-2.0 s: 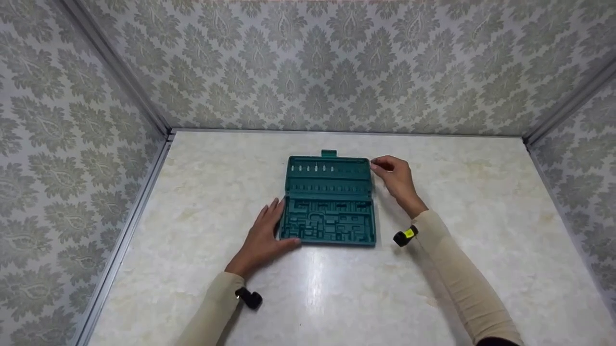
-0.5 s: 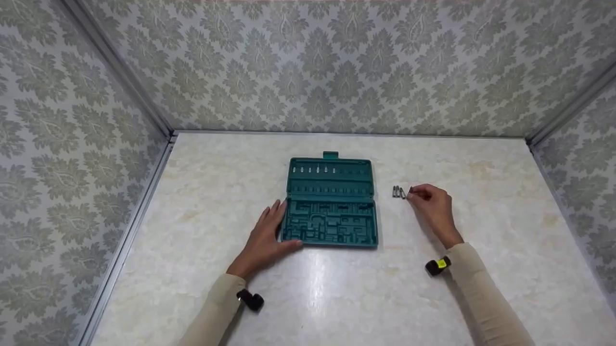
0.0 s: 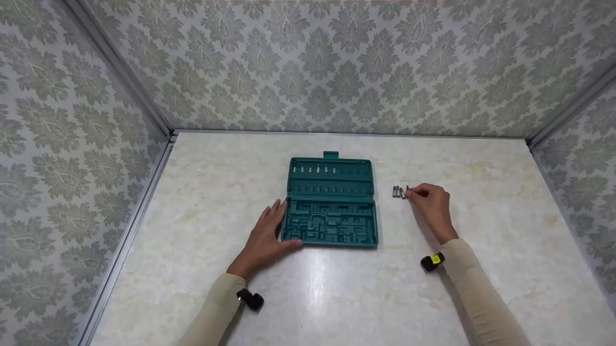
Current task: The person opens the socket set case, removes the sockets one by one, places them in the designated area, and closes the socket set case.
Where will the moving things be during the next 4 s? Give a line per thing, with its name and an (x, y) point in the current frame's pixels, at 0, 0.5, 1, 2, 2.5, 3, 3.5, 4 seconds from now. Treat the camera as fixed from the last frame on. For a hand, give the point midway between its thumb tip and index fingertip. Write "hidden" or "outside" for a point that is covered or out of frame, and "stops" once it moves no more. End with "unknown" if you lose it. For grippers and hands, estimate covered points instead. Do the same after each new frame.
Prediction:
right hand: (401, 190) (406, 185) (378, 179) (340, 171) (329, 169) (329, 168) stops

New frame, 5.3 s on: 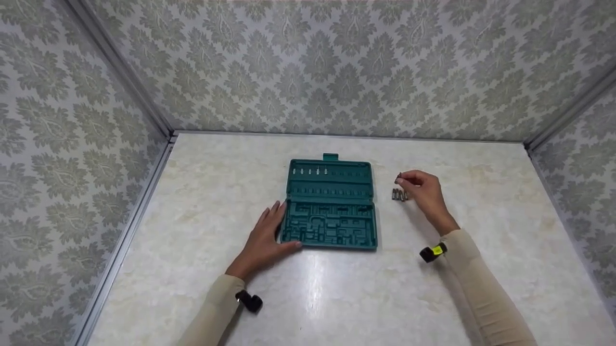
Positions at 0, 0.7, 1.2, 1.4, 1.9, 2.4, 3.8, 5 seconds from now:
small silver bit socket: (399, 177) (413, 192) (414, 194) (414, 193) (412, 193) (410, 193) hidden (411, 194)
right hand: (391, 177) (405, 190) (407, 193) (406, 193) (406, 191) (405, 192) (385, 181) (326, 169)

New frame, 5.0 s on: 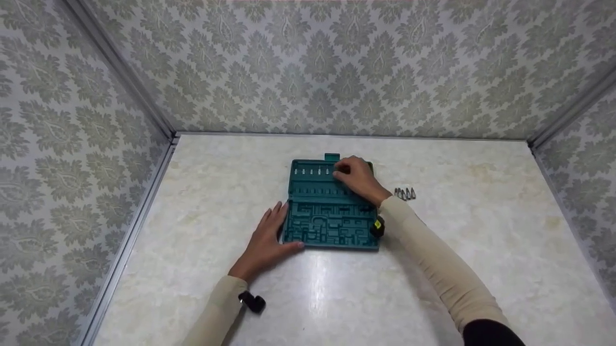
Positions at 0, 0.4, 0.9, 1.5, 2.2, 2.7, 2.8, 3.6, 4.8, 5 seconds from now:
small silver bit socket: (327, 171) (327, 171) (328, 171) (338, 157) (380, 163) (407, 177) (409, 178) (422, 192) stops
right hand: (328, 169) (323, 169) (323, 169) (329, 160) (373, 165) (399, 177) (402, 178) (414, 192) stops

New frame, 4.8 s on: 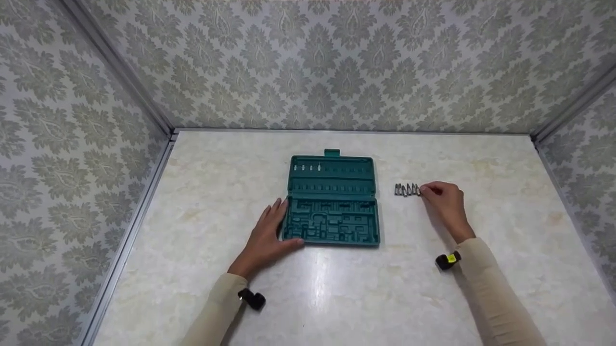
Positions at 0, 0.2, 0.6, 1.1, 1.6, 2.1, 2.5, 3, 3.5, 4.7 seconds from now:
small silver bit socket: (320, 167) (320, 167) (320, 167) (320, 167) (320, 167) (320, 167) (320, 167) (319, 167) (320, 166) (361, 151)
right hand: (414, 186) (415, 184) (402, 180) (372, 180) (347, 174) (323, 172) (314, 168) (313, 168) (314, 163) (353, 151)

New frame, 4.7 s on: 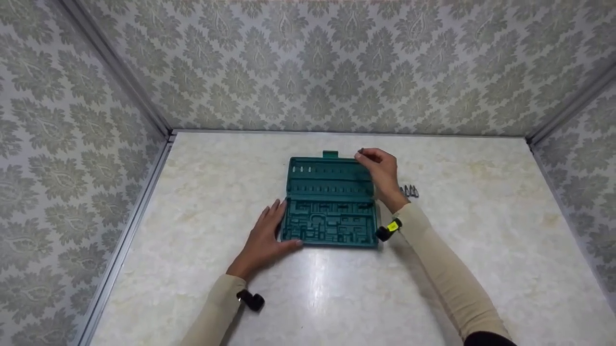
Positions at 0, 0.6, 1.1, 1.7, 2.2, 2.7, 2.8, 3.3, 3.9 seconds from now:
small silver bit socket: (360, 153) (403, 168) (423, 180) (425, 192) stops
right hand: (351, 153) (394, 167) (415, 180) (416, 190) (415, 190) (414, 189) (414, 189) (413, 188) (410, 181)

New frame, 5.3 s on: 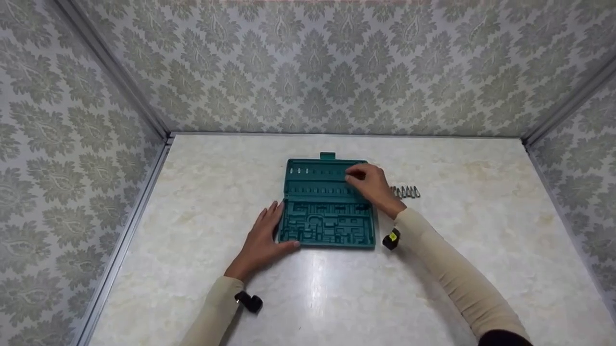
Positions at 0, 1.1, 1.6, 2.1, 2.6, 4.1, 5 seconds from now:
small silver bit socket: (307, 171) (307, 171) (307, 171) (308, 171) (308, 170) (356, 170) (402, 183)
right hand: (340, 173) (308, 169) (302, 169) (301, 169) (302, 168) (350, 170) (395, 183)

